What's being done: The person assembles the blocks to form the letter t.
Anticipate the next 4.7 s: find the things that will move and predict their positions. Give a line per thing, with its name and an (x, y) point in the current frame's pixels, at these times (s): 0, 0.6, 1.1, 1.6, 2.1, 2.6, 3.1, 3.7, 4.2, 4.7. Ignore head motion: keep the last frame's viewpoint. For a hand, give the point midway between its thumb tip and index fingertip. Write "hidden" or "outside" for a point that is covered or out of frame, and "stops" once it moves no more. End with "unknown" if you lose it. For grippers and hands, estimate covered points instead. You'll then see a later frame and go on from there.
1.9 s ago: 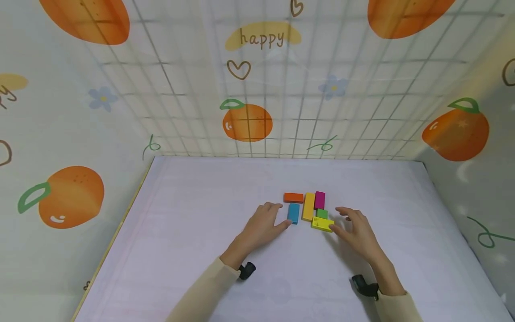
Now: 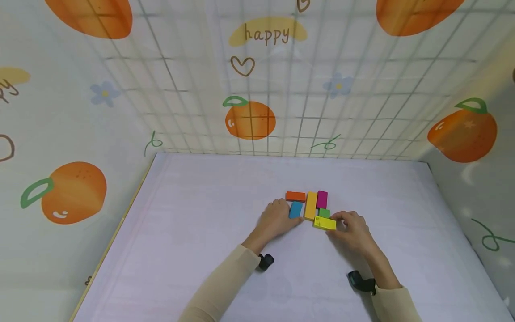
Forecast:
blue block: (295, 210) (295, 210) (292, 212) (285, 214) (274, 214) (255, 213) (244, 210) (240, 210) stops
bright yellow block: (325, 224) (326, 224) (326, 224) (323, 221) (315, 218) (306, 214) (297, 212) (291, 211) (288, 211) (281, 209)
left hand: (293, 216) (291, 216) (287, 217) (280, 217) (269, 216) (251, 215) (240, 212) (235, 209) stops
right hand: (328, 225) (328, 225) (329, 225) (326, 222) (318, 219) (309, 215) (301, 213) (295, 212) (292, 212) (284, 210)

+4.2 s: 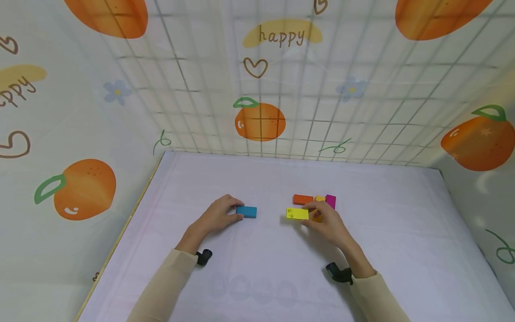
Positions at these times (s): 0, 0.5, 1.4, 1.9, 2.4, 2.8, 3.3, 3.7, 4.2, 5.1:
bright yellow block: (297, 214) (290, 212) (270, 210) (267, 212) stops
right hand: (300, 216) (292, 213) (272, 211) (269, 213) (268, 214) (268, 214) (268, 215) (269, 214) (281, 210) (323, 199)

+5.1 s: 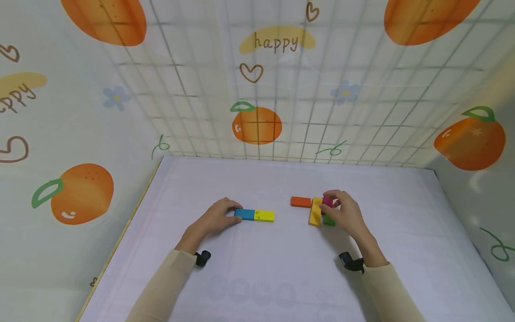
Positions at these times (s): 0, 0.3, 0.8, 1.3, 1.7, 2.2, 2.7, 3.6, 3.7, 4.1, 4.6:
magenta block: (327, 202) (327, 202) (327, 202) (327, 202) (327, 205) (327, 204) (327, 201) (312, 197) (308, 196) (294, 194) (280, 192)
right hand: (320, 201) (330, 201) (333, 204) (331, 207) (328, 207) (327, 206) (328, 202) (312, 198) (309, 198) (294, 194) (280, 193)

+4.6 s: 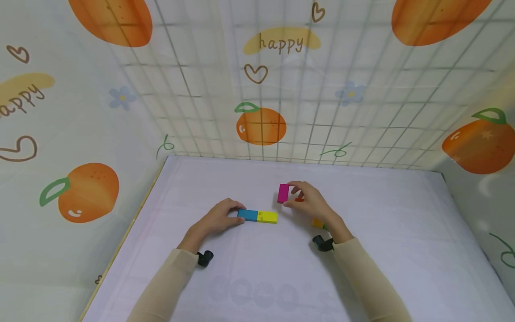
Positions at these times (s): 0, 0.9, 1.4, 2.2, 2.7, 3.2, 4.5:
magenta block: (283, 193) (264, 196) (260, 199) stops
right hand: (284, 194) (265, 197) (260, 200) unknown

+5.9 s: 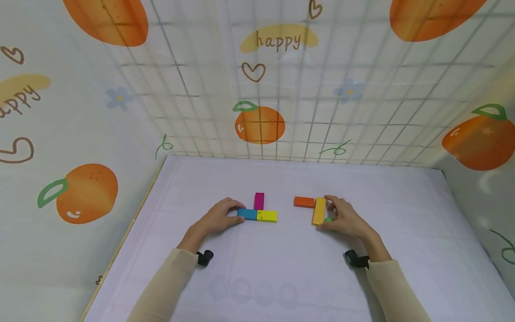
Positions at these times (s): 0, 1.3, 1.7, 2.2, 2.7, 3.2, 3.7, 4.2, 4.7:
long amber block: (319, 212) (320, 210) (320, 211) (313, 213) (306, 217) (297, 220) (286, 223) (276, 225) (267, 227)
right hand: (319, 211) (319, 211) (319, 212) (312, 214) (305, 217) (296, 222) (286, 223) (276, 225) (267, 226)

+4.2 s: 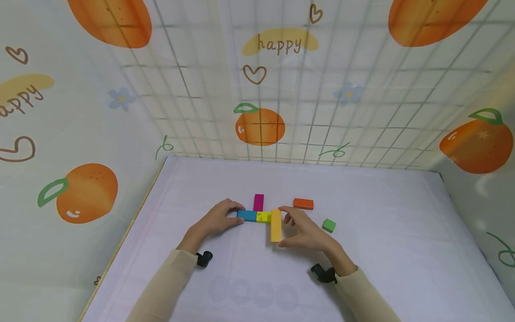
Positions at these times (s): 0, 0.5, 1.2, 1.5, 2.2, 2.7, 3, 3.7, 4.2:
long amber block: (276, 226) (267, 227) (257, 234) stops
right hand: (276, 226) (267, 227) (257, 235) (256, 236) (254, 236) (254, 236) (254, 236) (273, 224) (292, 222)

